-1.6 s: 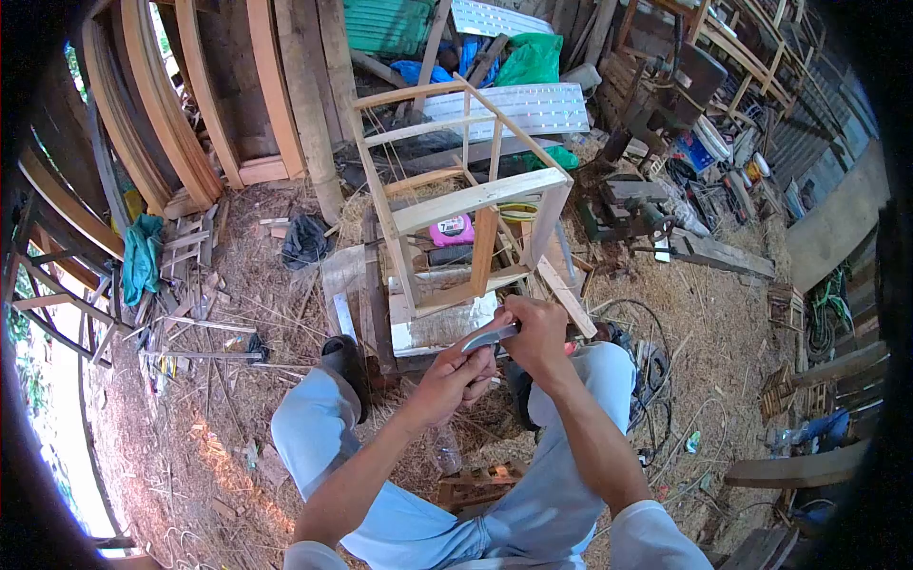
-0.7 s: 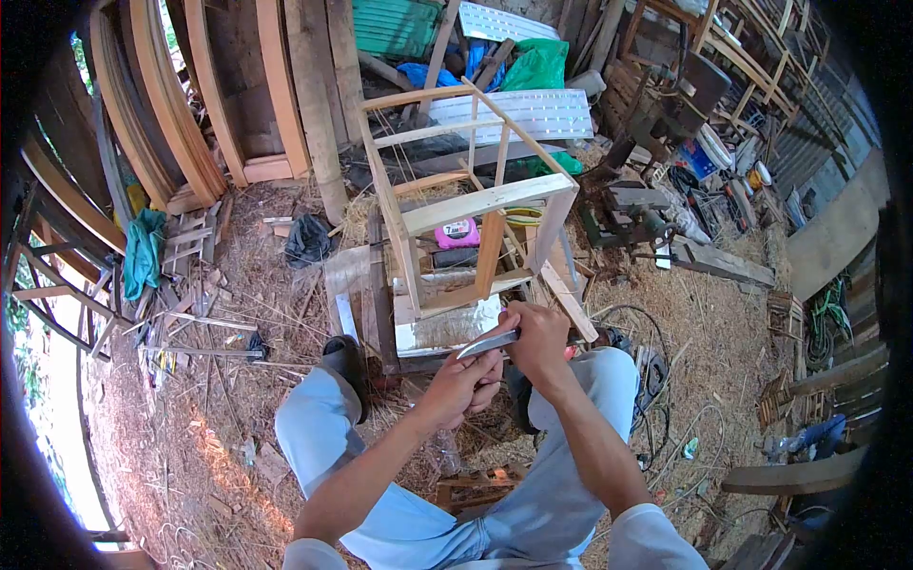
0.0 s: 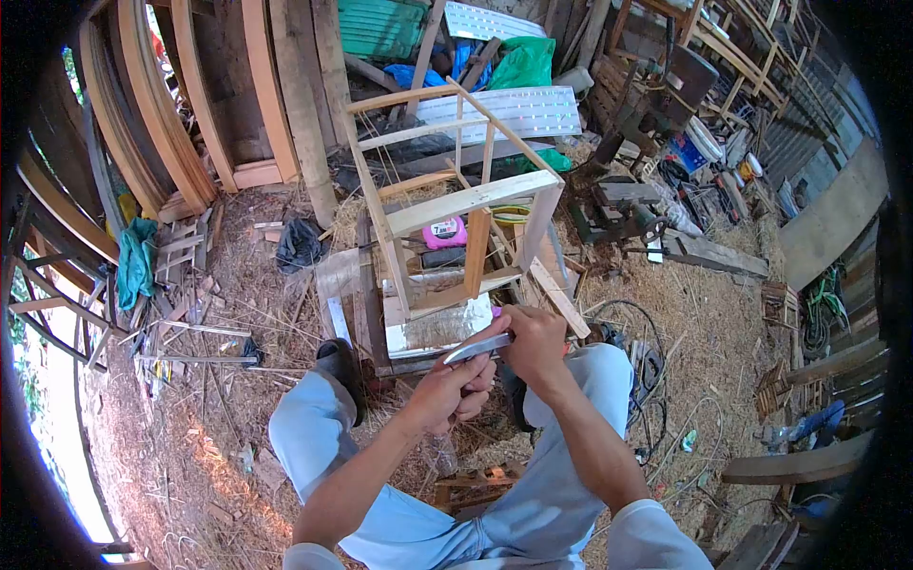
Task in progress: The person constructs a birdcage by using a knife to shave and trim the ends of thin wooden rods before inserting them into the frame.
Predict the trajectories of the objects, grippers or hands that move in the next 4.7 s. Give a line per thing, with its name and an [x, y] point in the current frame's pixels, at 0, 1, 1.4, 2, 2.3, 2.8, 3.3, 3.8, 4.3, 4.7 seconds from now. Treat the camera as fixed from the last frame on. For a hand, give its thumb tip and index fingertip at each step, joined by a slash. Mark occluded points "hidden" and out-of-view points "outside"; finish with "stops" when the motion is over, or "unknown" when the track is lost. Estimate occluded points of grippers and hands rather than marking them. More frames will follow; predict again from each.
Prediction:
knife with dark handle: [502, 339] [503, 332] [506, 329] [557, 299] [560, 291] [527, 287] stops
thin wooden rod: [475, 351] [476, 345] [480, 343] [487, 332] [488, 332] [434, 284] [415, 285] [406, 297] [401, 308] [404, 318]
left hand: [486, 351]/[498, 322] [483, 346]/[495, 317] [487, 348]/[499, 321] [478, 345]/[494, 348] [470, 335]/[489, 342] [461, 280]/[464, 279] [442, 263]/[452, 268] [446, 269]/[458, 271] [447, 272]/[458, 270] [449, 276]/[459, 272]
right hand: [503, 321]/[511, 322] [497, 324]/[504, 318] [509, 311]/[516, 310] [516, 296]/[509, 302] [508, 308]/[506, 310] [491, 279]/[485, 284] [497, 272]/[493, 259] stops

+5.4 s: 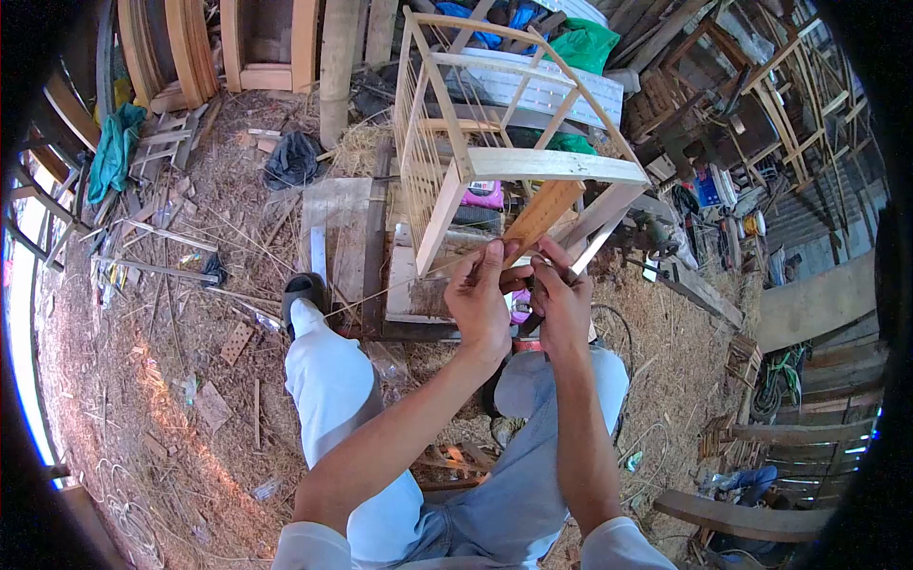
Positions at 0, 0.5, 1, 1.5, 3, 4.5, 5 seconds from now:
knife with dark handle: [573, 272] [582, 269] [619, 291] [529, 358] [570, 349] [549, 359] [585, 340]
thin wooden rod: [422, 279] [428, 265] [510, 312] [507, 370] [493, 377] [491, 375] [492, 364]
left hand: [493, 242]/[503, 241] [498, 244]/[506, 244] [521, 318]/[521, 311] [500, 379]/[499, 375] [476, 391]/[474, 392] [479, 378]/[481, 373] [466, 369]/[462, 364]
right hand: [540, 257]/[538, 235] [545, 255]/[540, 238] [611, 308]/[588, 279] [539, 363]/[515, 362] [575, 345]/[550, 357] [543, 357]/[525, 355] [587, 336]/[568, 333]

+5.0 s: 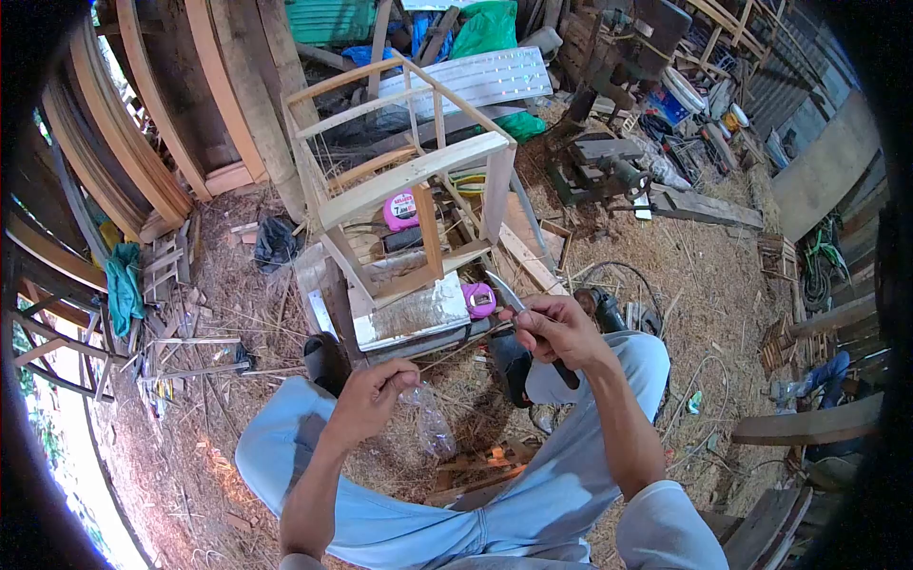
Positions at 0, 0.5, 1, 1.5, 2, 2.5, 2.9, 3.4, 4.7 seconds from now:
knife with dark handle: [524, 315] [563, 302] [494, 345] [566, 307] [465, 351] [575, 300] [478, 351] [608, 273] [507, 307]
thin wooden rod: [435, 363] [456, 342] [443, 363] [455, 355] [439, 370] [463, 348] [436, 356] [479, 328] [434, 351]
left hand: [413, 374]/[413, 371] [402, 369]/[405, 374] [436, 370]/[438, 376] [408, 375]/[412, 384] [429, 366]/[433, 375] [409, 381]/[411, 386] [420, 362]/[423, 364] [377, 368]/[383, 377] [411, 361]/[414, 360]
right hand: [521, 310]/[506, 313] [570, 280]/[545, 278] [481, 337]/[464, 346] [558, 285]/[541, 296] [468, 343]/[442, 340] [572, 268]/[553, 285] [480, 338]/[454, 325] [614, 245]/[593, 253] [501, 296]/[481, 313]

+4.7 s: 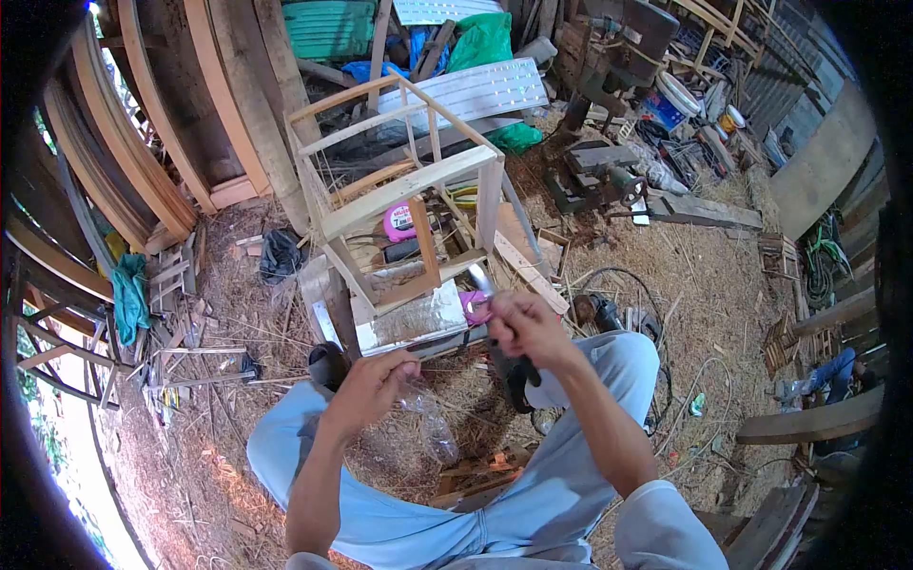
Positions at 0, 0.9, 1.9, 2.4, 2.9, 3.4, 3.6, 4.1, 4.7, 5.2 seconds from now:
knife with dark handle: [499, 311] [521, 295] [485, 334] [543, 308] [486, 328] [474, 333] [479, 327] [494, 307] [474, 300] [490, 283]
thin wooden rod: [431, 353] [427, 354] [440, 361] [450, 346] [438, 335] [380, 319] [363, 317] [368, 314] [380, 295] [380, 292]
left hand: [409, 364]/[412, 363] [408, 362]/[409, 366] [423, 367]/[427, 365] [418, 370]/[416, 380] [424, 332]/[428, 336] [332, 308]/[335, 297] [283, 306]/[283, 292] [276, 314]/[283, 297] [301, 299]/[304, 288] [291, 304]/[298, 296]
right hand: [494, 300]/[476, 317] [520, 280]/[500, 293] [480, 321]/[462, 337] [530, 277]/[512, 293] [459, 335]/[452, 320] [454, 339]/[454, 334] [461, 334]/[460, 330] [469, 304]/[469, 301] [451, 290]/[442, 276] [467, 271]/[458, 271]

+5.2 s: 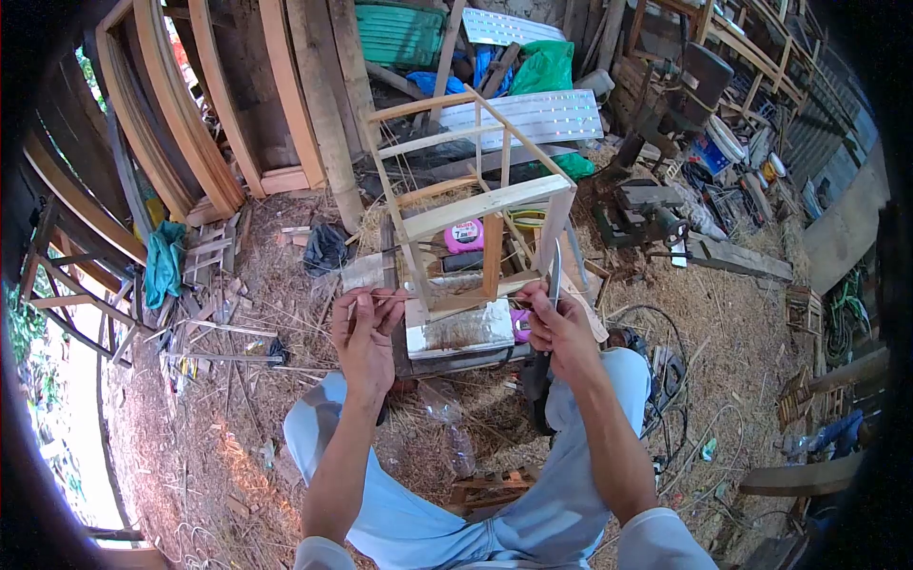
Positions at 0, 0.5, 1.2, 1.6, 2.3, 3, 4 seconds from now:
knife with dark handle: [552, 302] [552, 283] [513, 312] [486, 358] [409, 407] [409, 382] [375, 383]
thin wooden rod: [449, 296] [470, 286] [436, 319] [423, 365] hidden hidden hidden
thin wooden rod: hidden hidden hidden hidden hidden [374, 357] [339, 378]
left hand: [358, 295]/[366, 289] [400, 288]/[409, 286] [375, 296]/[387, 295] [378, 342]/[389, 348] [371, 394]/[366, 392] [381, 368]/[378, 367] [323, 362]/[324, 346]
right hand: [534, 288]/[524, 288] [547, 253]/[536, 258] [479, 307]/[475, 303] [459, 354]/[448, 357] [399, 410]/[405, 408] [401, 382]/[401, 381] [361, 389]/[365, 391]

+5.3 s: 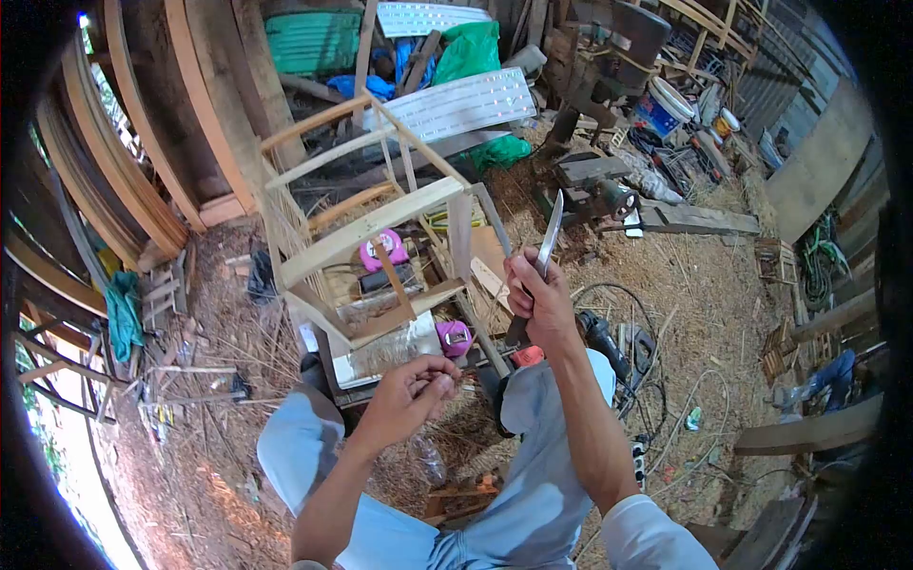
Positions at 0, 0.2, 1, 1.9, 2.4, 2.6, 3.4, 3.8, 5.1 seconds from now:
knife with dark handle: [539, 271] [516, 274] [490, 280] [448, 362] [388, 356] [386, 362] [451, 324] [432, 367] [445, 367]
thin wooden rod: [482, 339] [457, 336] [345, 375] [319, 369] [318, 424] [319, 418] [354, 385] [388, 391] [415, 387]
left hand: [450, 376]/[458, 372] [436, 383]/[449, 366] [375, 358]/[376, 345] [341, 356]/[341, 347] [367, 372]/[366, 364] [368, 372]/[367, 366] [347, 384]/[353, 372] [395, 398]/[410, 375] [437, 391]/[437, 347]
right hand: [521, 258]/[516, 265] [492, 258]/[484, 253] [467, 257]/[456, 263] [427, 362]/[430, 367] [393, 354]/[383, 346] [385, 364]/[380, 347] [453, 329]/[453, 341] [414, 366]/[420, 346] [449, 347]/[451, 343]

